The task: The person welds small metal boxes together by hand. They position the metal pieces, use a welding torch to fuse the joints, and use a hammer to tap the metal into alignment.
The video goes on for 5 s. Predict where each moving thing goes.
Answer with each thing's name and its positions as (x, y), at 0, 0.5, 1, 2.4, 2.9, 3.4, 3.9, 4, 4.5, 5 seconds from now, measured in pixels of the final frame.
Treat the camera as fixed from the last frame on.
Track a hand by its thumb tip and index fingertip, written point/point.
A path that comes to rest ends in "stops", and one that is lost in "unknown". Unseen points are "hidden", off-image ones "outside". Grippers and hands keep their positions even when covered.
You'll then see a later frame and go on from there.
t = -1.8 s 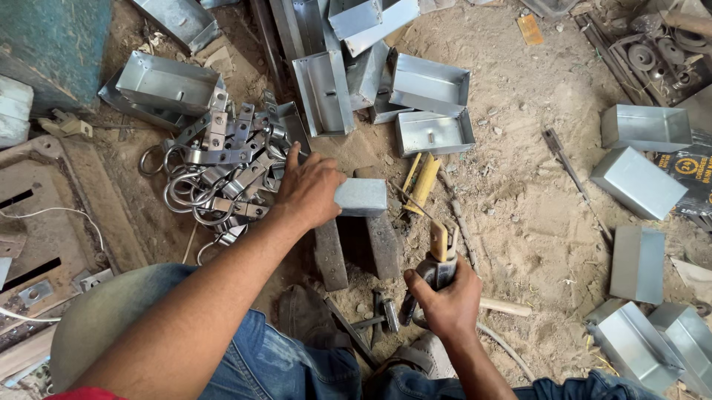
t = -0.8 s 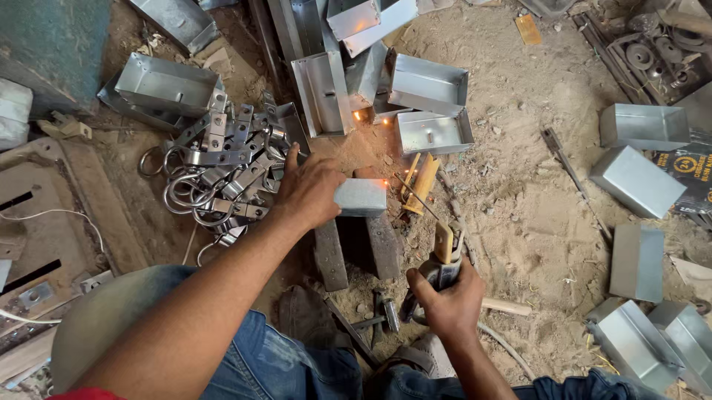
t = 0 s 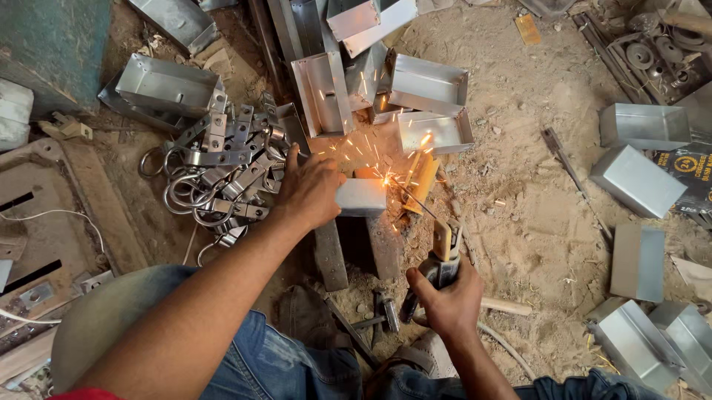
welding electrode holder: (441, 267) (437, 268) (439, 269) (437, 271) (442, 280) stops
left hand: (326, 206)/(337, 189) (329, 209)/(337, 187) (324, 191)/(336, 188) (334, 202)/(339, 185) (335, 213)/(340, 186) (332, 216)/(339, 185) (334, 216)/(339, 186) (334, 216)/(339, 184) (330, 190)/(329, 179) (335, 205)/(338, 185)
right hand: (416, 276)/(430, 271) (411, 277)/(427, 273) (413, 277)/(430, 271) (412, 280)/(428, 275) (414, 286)/(432, 278) (412, 286)/(427, 280) (412, 287)/(429, 282) (412, 286)/(428, 282) (420, 293)/(436, 286) (411, 289)/(428, 284)

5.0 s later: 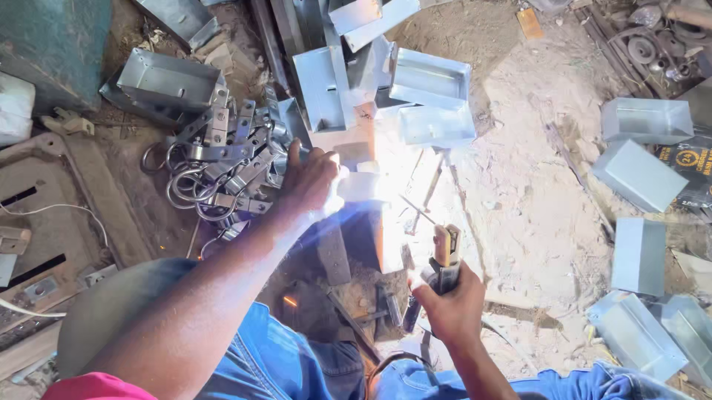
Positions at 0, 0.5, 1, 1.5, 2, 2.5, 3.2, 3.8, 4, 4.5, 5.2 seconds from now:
left hand: (338, 196)/(341, 177) (337, 200)/(342, 176) (338, 205)/(344, 174) (336, 202)/(341, 180) (338, 203)/(342, 177) (335, 206)/(341, 174) (334, 202)/(339, 183) (331, 199)/(334, 182) (342, 168)/(344, 152) (337, 202)/(342, 174) (337, 206)/(341, 176)

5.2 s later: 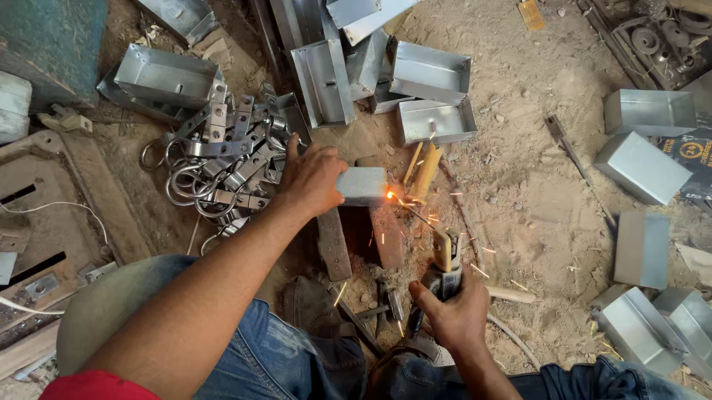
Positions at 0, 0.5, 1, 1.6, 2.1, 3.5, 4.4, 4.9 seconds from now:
welding electrode holder: (445, 281) (445, 280) (444, 280) (444, 280) (445, 282) (471, 269) (463, 249) (474, 230)
galvanized metal box: (354, 186) (353, 185) (354, 185) (353, 185) (353, 184) (352, 184) (340, 188) (340, 188)
left hand: (339, 204)/(343, 174) (336, 198)/(343, 173) (337, 203)/(342, 174) (337, 201)/(342, 174) (338, 200)/(341, 176) (340, 199)/(342, 173) (341, 154)/(341, 135) (324, 194)/(330, 168)
right hand: (416, 287)/(431, 280) (415, 286)/(431, 280) (416, 285)/(431, 284) (416, 288)/(429, 278) (415, 289)/(429, 274) (439, 266)/(460, 263) (427, 249)/(444, 249) (459, 243)/(469, 236)

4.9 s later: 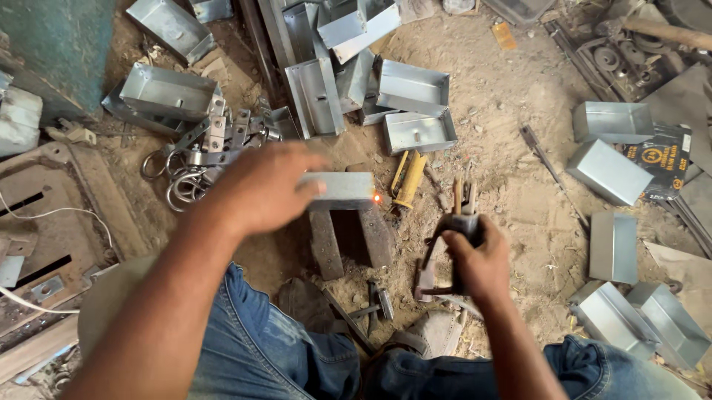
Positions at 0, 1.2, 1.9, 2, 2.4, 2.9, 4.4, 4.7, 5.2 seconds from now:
welding electrode holder: (462, 226) (473, 243) (481, 250) stops
galvanized metal box: (336, 190) (338, 183) (350, 191) (354, 172) (383, 174) (388, 257) (410, 64) stops
left hand: (321, 189)/(326, 166) (327, 202)/(328, 160) (326, 200)/(342, 183) (337, 188)/(350, 174) (373, 193)/(384, 184) (371, 272)/(399, 254) (341, 275)/(355, 239) (335, 277)/(346, 239) (340, 281)/(346, 244)
right hand: (447, 235)/(456, 229) (470, 241)/(481, 232) (464, 221)/(474, 197) (468, 215)/(478, 193) (522, 188)/(533, 175) (522, 194)/(533, 181) (490, 249)/(489, 210) (681, 251)/(693, 221) (604, 318)/(611, 312)

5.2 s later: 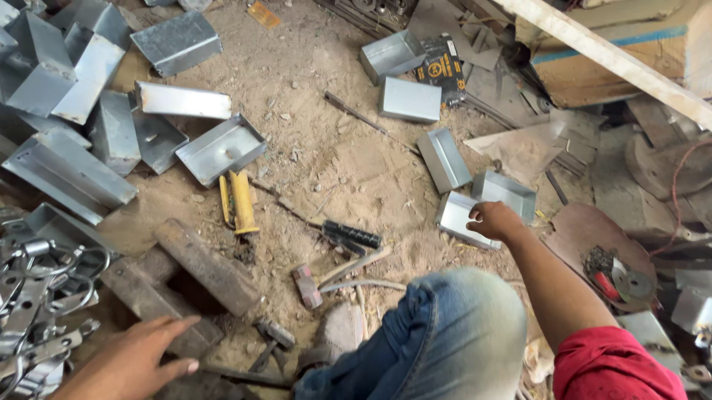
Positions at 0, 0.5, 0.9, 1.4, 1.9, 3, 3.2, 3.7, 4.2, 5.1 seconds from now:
welding electrode holder: (349, 236) (349, 236) (349, 236) (349, 236) hidden (325, 229) (324, 242) (319, 247) stops
galvanized metal box: (445, 160) (446, 145) (441, 146) (427, 120) (174, 209) (89, 269) (97, 270) (104, 247) (48, 316) (115, 266)
left hand: (192, 367)/(189, 319) (198, 349)/(201, 310) (204, 341)/(207, 318) (187, 328)/(196, 284) (87, 282)/(88, 256) (135, 296)/(88, 247) (138, 296)/(89, 246) (79, 257)/(62, 223) (39, 294)/outside (98, 259)/(97, 230)
right hand: (468, 226)/(472, 217) (450, 156)/(460, 150) (443, 163)/(449, 153) (439, 130)/(443, 122) (204, 196)/(208, 194) (330, 236)/(337, 224) (318, 235)/(326, 223) (215, 218)/(222, 173) (186, 292)/(153, 228) (225, 306)/(213, 267)

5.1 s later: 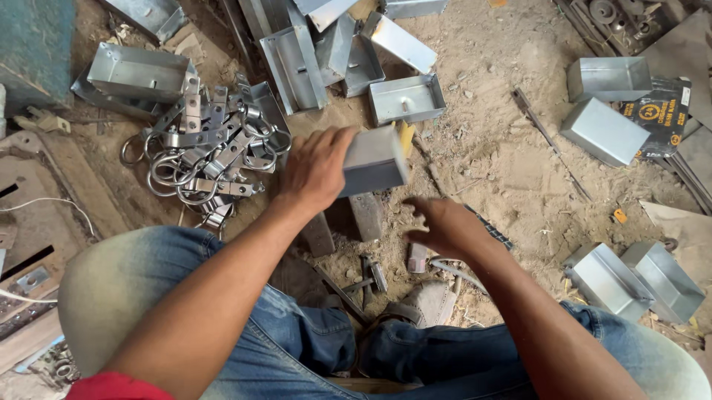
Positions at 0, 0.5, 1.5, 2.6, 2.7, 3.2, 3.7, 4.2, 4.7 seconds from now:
galvanized metal box: (362, 162) (335, 180) (329, 179) (329, 179) (329, 179) (329, 179) (329, 174) (326, 182) (330, 180)
dark flat metal bar: (340, 293) (340, 293) (340, 293) (371, 305) (376, 299) (420, 230) (414, 246) (363, 225) (366, 212)
left hand: (340, 150)/(353, 129) (331, 200)/(335, 154) (393, 231)/(382, 225) (363, 282)/(364, 280) (368, 277)/(368, 274) (376, 234)/(365, 256) (351, 149)/(344, 151) (363, 151)/(339, 172) (367, 149)/(345, 161)
right hand: (402, 235)/(402, 200) (400, 251)/(397, 226) (408, 249)/(404, 229) (423, 240)/(424, 212) (422, 242)/(424, 214) (401, 231)/(383, 246) (407, 226)/(405, 225) (361, 242)/(368, 238) (365, 224)/(370, 215)

